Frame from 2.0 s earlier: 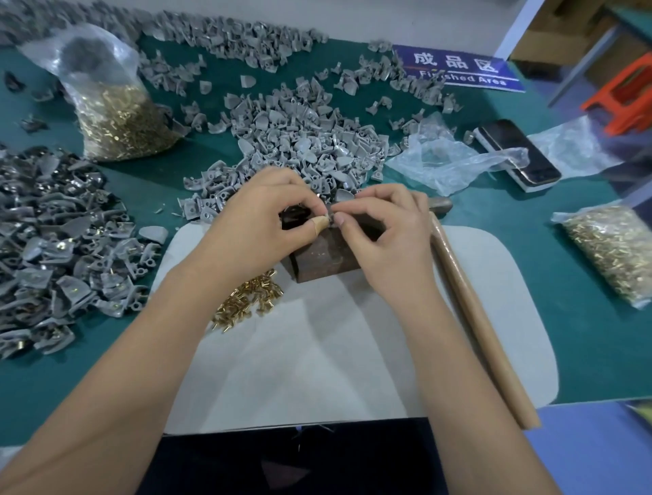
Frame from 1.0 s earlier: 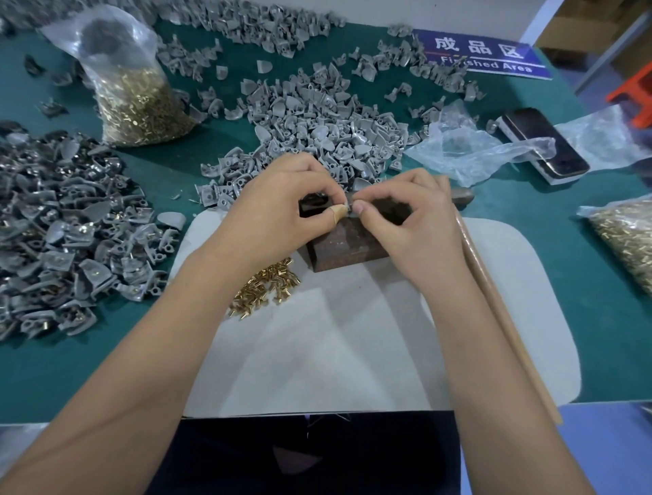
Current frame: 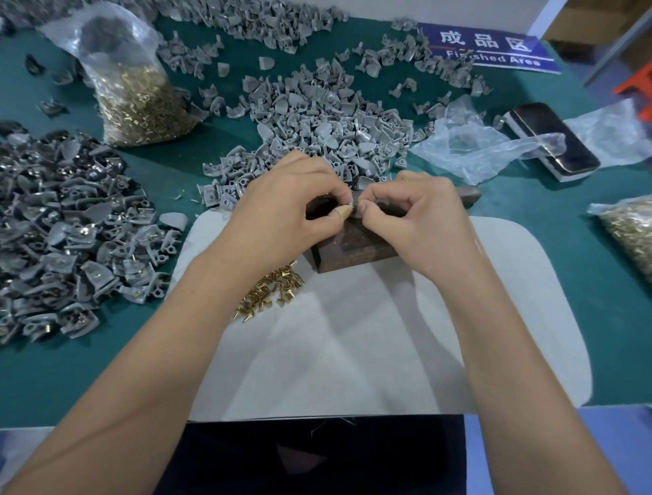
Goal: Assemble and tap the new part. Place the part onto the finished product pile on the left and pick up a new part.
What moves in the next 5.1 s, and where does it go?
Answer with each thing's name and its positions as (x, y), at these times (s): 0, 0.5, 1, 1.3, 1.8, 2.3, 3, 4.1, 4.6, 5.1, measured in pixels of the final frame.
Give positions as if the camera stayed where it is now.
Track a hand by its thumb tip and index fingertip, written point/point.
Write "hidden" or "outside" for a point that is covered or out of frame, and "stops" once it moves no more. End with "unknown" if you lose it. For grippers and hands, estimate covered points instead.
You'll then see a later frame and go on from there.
wooden-handled hammer: (480, 247) (480, 247) (472, 231) (512, 277) (441, 220) (419, 208) (416, 209) (484, 295) stops
left hand: (347, 208)/(347, 204) (344, 209)/(347, 203) (353, 204)/(348, 202) (354, 203)/(351, 199) (351, 202)/(351, 199) (350, 200)/(350, 196) (350, 200)/(348, 197) (165, 210)/(160, 209) (111, 207)/(110, 199) (239, 235)/(244, 219)
right hand: (363, 205)/(358, 213) (361, 209)/(360, 220) (457, 212)/(461, 201) (480, 225)/(482, 230) (426, 197)/(423, 226) (416, 177)/(418, 216) (413, 184)/(410, 212) (253, 203)/(248, 201) (234, 198)/(230, 191) (233, 213)/(235, 230)

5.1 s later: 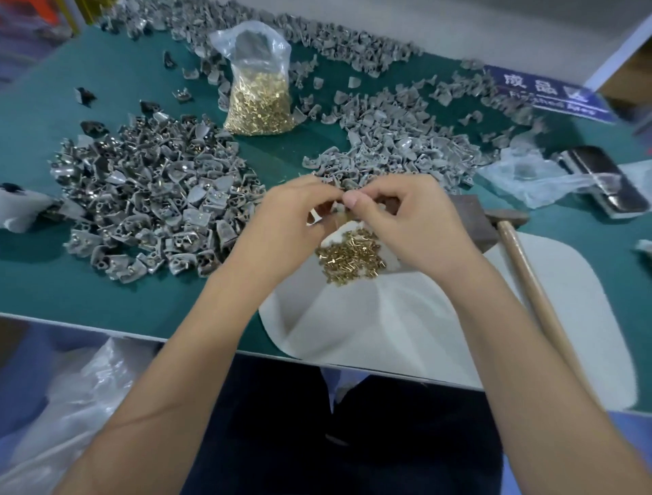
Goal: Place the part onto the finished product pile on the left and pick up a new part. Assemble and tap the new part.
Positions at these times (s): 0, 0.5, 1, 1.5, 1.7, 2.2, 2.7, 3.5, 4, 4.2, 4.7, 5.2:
small grey plastic part: hidden (343, 203) (366, 284) (371, 258) (387, 229) (434, 210) (434, 214) stops
left hand: (345, 215)/(350, 202) (339, 205)/(343, 188) (370, 290)/(383, 287) (371, 263)/(381, 255) (389, 237)/(393, 225) (431, 208)/(432, 205) (429, 209)/(427, 205) stops
right hand: (352, 194)/(349, 208) (384, 265)/(387, 253) (384, 259)/(390, 257) (417, 236)/(413, 236) (443, 228)/(439, 220) (488, 193)/(481, 185) (438, 207)/(437, 211) (435, 206)/(428, 212) stops

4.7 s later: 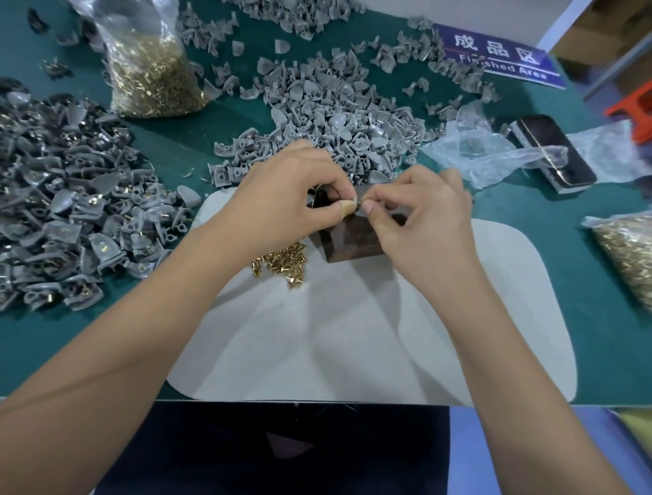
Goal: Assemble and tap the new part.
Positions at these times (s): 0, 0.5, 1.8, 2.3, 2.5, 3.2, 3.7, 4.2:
wooden-handled hammer: hidden hidden (480, 221) (440, 213) (441, 210) (434, 212) (445, 225) (499, 279)
right hand: (367, 198)/(360, 205) (365, 195)/(358, 202) (424, 210)/(471, 192) (436, 196)/(420, 201) (442, 193)/(423, 203) (431, 190)/(416, 197) (431, 197)/(416, 194) (469, 246)/(465, 212)

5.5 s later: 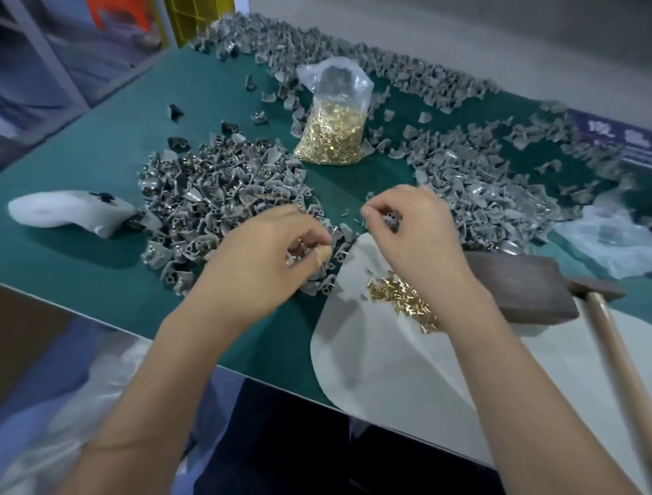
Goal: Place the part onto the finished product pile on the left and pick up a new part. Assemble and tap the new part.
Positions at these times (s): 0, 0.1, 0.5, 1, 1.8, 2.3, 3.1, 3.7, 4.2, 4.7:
small grey plastic part: hidden hidden hidden hidden (408, 246) (513, 264) (513, 278) stops
left hand: (326, 250)/(330, 244) (350, 287)/(352, 274) (369, 292)/(362, 296) (462, 227)/(451, 249) (409, 243)/(411, 238) (503, 262)/(507, 256) (506, 273)/(506, 270) (501, 273)/(501, 273) (503, 273)/(510, 273) (502, 274)/(507, 273)
right hand: (367, 206)/(363, 213) (408, 213)/(402, 219) (471, 236)/(464, 242) (467, 248)/(469, 230) (484, 246)/(485, 236) (569, 240)/(572, 248) (525, 276)/(522, 282) (523, 272)/(529, 283) (526, 280)/(523, 283) (524, 273)/(517, 281)

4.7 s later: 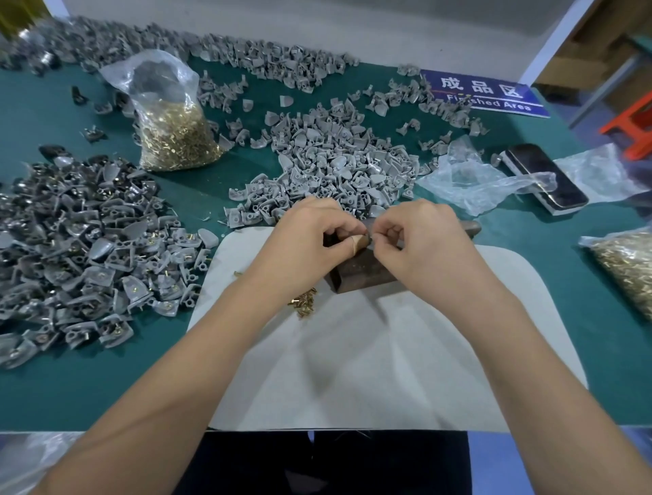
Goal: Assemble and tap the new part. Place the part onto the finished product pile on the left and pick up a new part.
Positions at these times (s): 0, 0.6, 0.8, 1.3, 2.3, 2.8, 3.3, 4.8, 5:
wooden-handled hammer: (472, 229) (472, 229) (477, 269) (466, 245) (423, 246) (428, 244) (440, 231) (501, 319) (501, 319)
small grey plastic part: (370, 242) (375, 241) (374, 239) (371, 236) (369, 240) (371, 238) (369, 239) (145, 240) (139, 246)
left hand: (362, 240)/(365, 237) (363, 240)/(366, 238) (363, 238)/(365, 237) (363, 234)/(363, 234) (360, 230)/(361, 229) (363, 231)/(362, 228) (361, 231)/(362, 228) (141, 255)/(138, 244) (133, 255)/(130, 244)
right hand: (378, 234)/(376, 243) (399, 227)/(389, 224) (466, 251)/(487, 248) (459, 235)/(459, 268) (417, 240)/(408, 211) (420, 237)/(411, 208) (431, 230)/(423, 203) (152, 235)/(149, 236) (146, 242)/(144, 240)

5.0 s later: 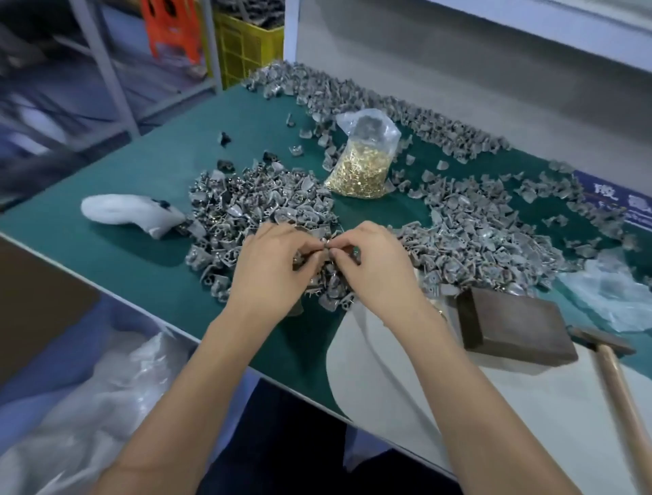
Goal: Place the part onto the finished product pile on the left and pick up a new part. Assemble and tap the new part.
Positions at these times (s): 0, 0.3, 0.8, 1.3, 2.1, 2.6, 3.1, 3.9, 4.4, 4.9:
small grey plastic part: hidden hidden (435, 286) (435, 286) (435, 286) (435, 286) (436, 286) (502, 273) (531, 325) (524, 323)
left hand: (323, 254)/(321, 244) (375, 285)/(380, 278) (387, 297)/(388, 275) (395, 290)/(394, 292) (486, 270)/(469, 264) (443, 261)/(446, 253) (437, 292)/(439, 277) (493, 269)/(512, 259) (521, 327)/(534, 310) (522, 316)/(521, 314)
right hand: (332, 247)/(328, 244) (434, 252)/(426, 257) (470, 278)/(461, 277) (476, 279)/(466, 277) (480, 281)/(484, 266) (505, 272)/(508, 276) (505, 275)/(503, 265) (579, 285)/(568, 295) (565, 325)/(571, 332) (525, 316)/(527, 320)

